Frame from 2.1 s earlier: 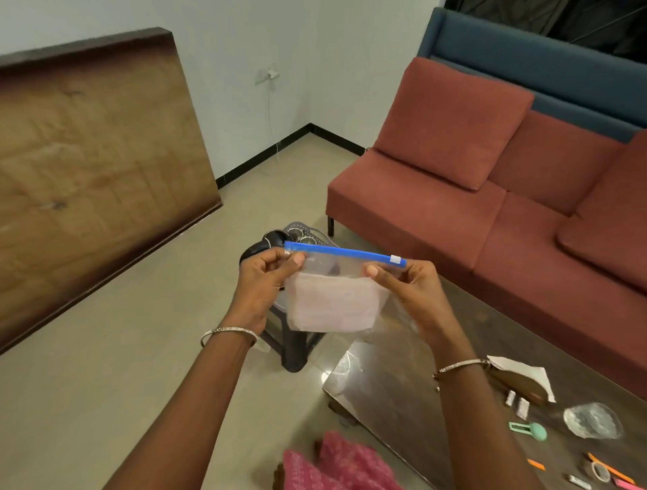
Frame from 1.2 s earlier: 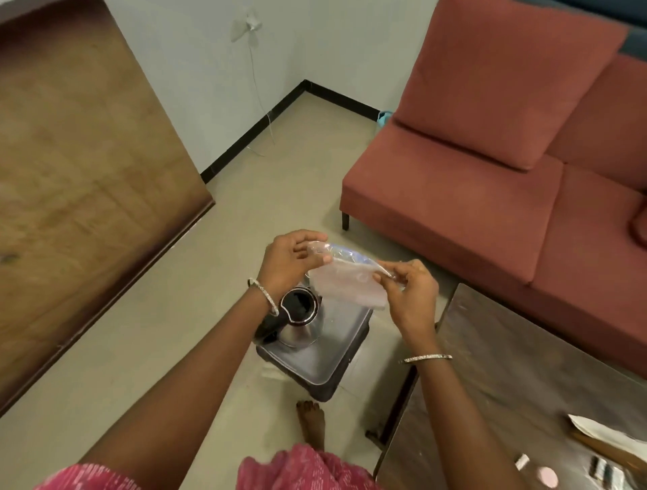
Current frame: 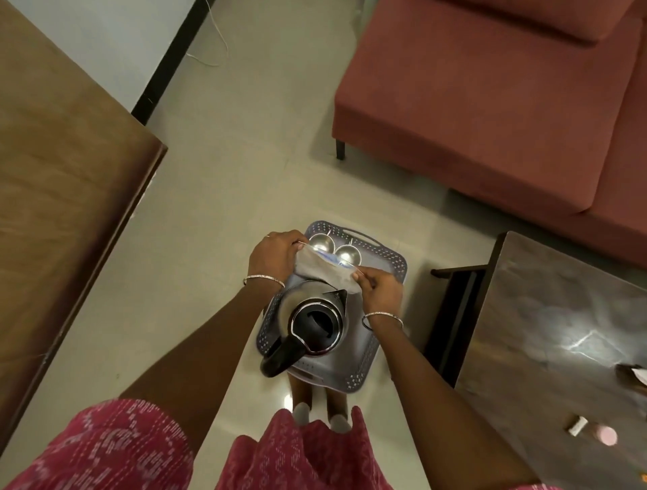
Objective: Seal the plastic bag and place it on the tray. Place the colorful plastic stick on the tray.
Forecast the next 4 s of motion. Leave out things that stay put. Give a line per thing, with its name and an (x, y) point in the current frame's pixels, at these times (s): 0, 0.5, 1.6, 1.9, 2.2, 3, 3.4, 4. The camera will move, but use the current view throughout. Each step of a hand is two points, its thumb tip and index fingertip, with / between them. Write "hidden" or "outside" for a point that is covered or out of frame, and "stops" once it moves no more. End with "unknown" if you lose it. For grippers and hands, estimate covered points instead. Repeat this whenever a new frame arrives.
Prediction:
left hand: (296, 244)/(306, 242) (284, 263)/(284, 237) (517, 486)/(521, 483) outside outside outside outside outside
right hand: (356, 274)/(356, 269) (364, 285)/(380, 247) outside/(566, 488) outside outside outside outside outside

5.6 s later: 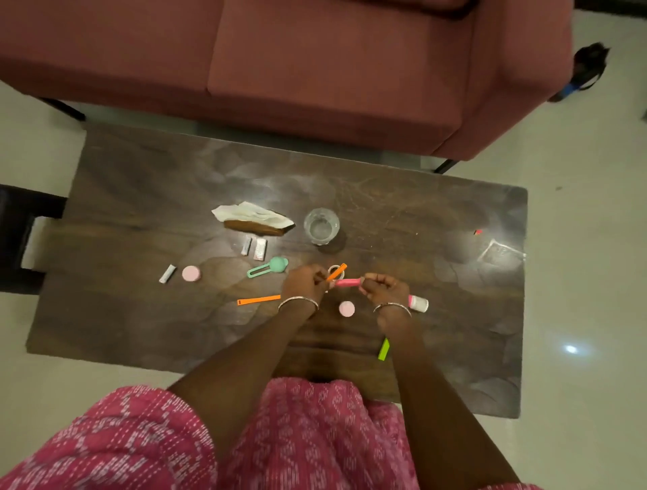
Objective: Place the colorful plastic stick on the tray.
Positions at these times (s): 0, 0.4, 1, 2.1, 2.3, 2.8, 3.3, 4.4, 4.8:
orange plastic stick clip: (335, 274) (223, 319) outside outside outside outside outside outside outside
pink plastic stick clip: (349, 282) (254, 326) (23, 390) outside outside outside outside outside outside
left hand: (332, 286)/(329, 283) (212, 341)/(217, 330) outside outside outside outside outside outside outside/(21, 295)
right hand: (360, 284)/(365, 280) (271, 332)/(272, 324) (67, 385)/(48, 390) outside outside outside outside outside (62, 323)/(74, 312)

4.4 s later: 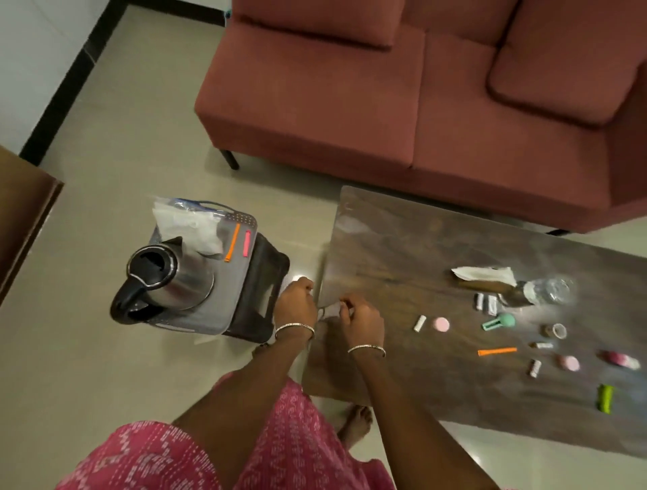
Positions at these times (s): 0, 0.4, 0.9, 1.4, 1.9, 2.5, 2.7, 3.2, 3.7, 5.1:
orange plastic stick clip: (497, 351) (497, 351) (497, 351) (497, 351) (497, 351) (505, 344) (513, 349) (545, 368) (533, 434) (220, 418)
lime green plastic stick clip: (606, 398) (606, 398) (606, 398) (606, 398) (606, 398) (603, 392) (594, 388) (593, 411) (580, 437) (283, 390)
left hand: (304, 295)/(313, 287) (412, 352)/(420, 344) (511, 384)/(513, 379) (512, 369)/(511, 369) (493, 354)/(486, 340) (505, 358)/(498, 351) (512, 362)/(509, 361) (541, 381)/(545, 374) (547, 463)/(542, 437) (193, 421)/(191, 422)
right hand: (344, 306)/(341, 302) (460, 370)/(454, 361) (584, 424)/(576, 416) (600, 421)/(591, 417) (596, 398)/(588, 397) (602, 394)/(616, 398) (600, 391)/(606, 395) (594, 410)/(595, 413) (583, 441)/(585, 442) (268, 403)/(283, 394)

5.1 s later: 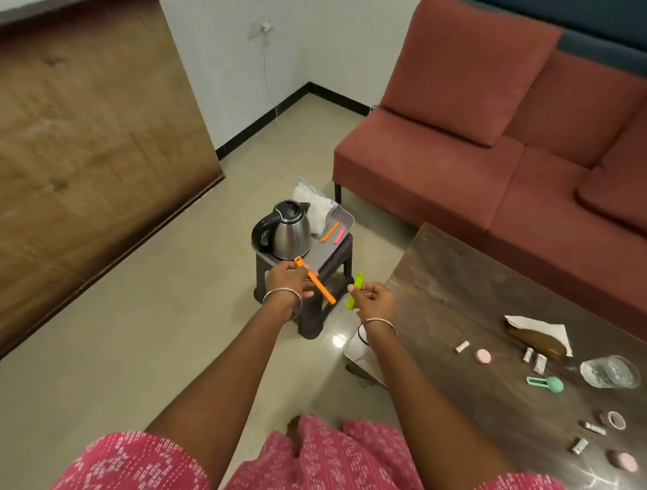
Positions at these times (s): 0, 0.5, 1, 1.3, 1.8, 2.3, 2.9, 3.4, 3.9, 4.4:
orange plastic stick clip: (315, 281) (320, 249) (337, 216) (331, 223) (330, 230) stops
lime green plastic stick clip: (355, 291) (350, 248) (354, 228) (343, 228) (335, 235) stops
left hand: (306, 266)/(304, 268) (302, 251)/(304, 250) (328, 222)/(331, 218) (326, 231)/(329, 226) (324, 240)/(328, 236) (323, 250)/(327, 244) (327, 239)/(332, 233) (331, 239)/(338, 231) (332, 238)/(333, 231) (335, 233)/(339, 234)
right hand: (347, 286)/(355, 292) (346, 241)/(351, 245) (352, 221)/(355, 224) (347, 222)/(344, 223) (340, 224)/(340, 229) (339, 223)/(341, 228) (347, 221)/(343, 224) (352, 236)/(350, 235) (355, 243)/(353, 242) (360, 243)/(357, 241)

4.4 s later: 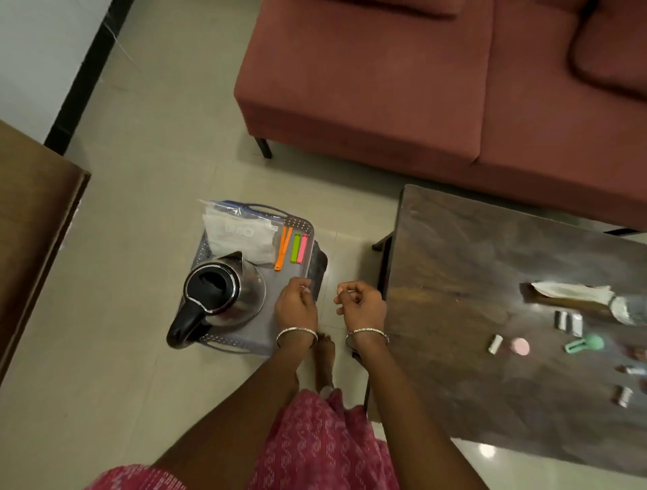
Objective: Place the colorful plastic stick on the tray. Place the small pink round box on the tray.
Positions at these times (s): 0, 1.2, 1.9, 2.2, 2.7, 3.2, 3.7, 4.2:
small pink round box: (520, 347) (520, 347) (520, 347) (520, 347) (530, 350) (611, 364) outside outside
left hand: (302, 290)/(308, 284) (611, 462)/(618, 460) (579, 406)/(572, 393) (558, 367)/(549, 351) (544, 360)/(531, 344) (633, 374)/(615, 359) outside outside
right hand: (346, 291)/(339, 290) outside outside outside outside outside outside outside

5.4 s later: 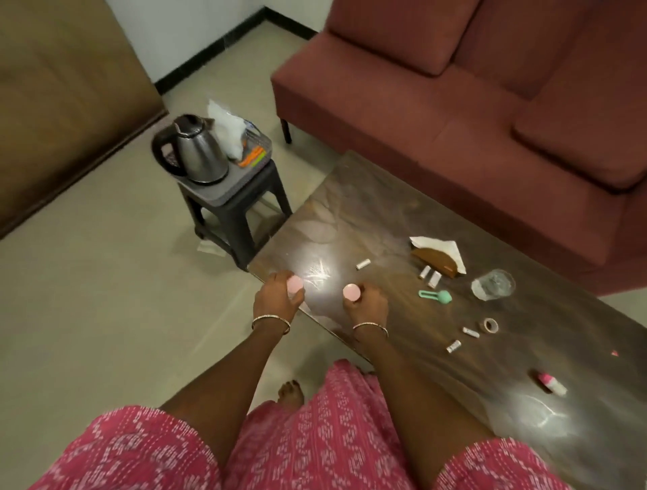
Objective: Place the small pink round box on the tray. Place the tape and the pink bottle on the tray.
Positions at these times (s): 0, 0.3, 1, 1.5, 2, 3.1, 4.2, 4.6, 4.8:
small pink round box: (294, 285) (245, 260) (199, 175) (222, 164) (238, 174) (236, 165) stops
small pink round box: (352, 292) (297, 257) (242, 175) (241, 156) (249, 162) (243, 167) stops
left hand: (302, 290)/(293, 278) (253, 265)/(241, 253) (202, 175)/(193, 169) (220, 161)/(218, 158) (235, 179)/(233, 176) (229, 178)/(232, 168) (281, 201)/(284, 204) (338, 241)/(339, 244) (365, 256)/(364, 257)
right hand: (348, 298)/(354, 291) (295, 266)/(300, 254) (234, 180)/(246, 171) (235, 158)/(246, 154) (245, 162)/(255, 160) (238, 169)/(250, 167) (339, 247)/(339, 248) (399, 299)/(397, 304) (419, 324)/(416, 324)

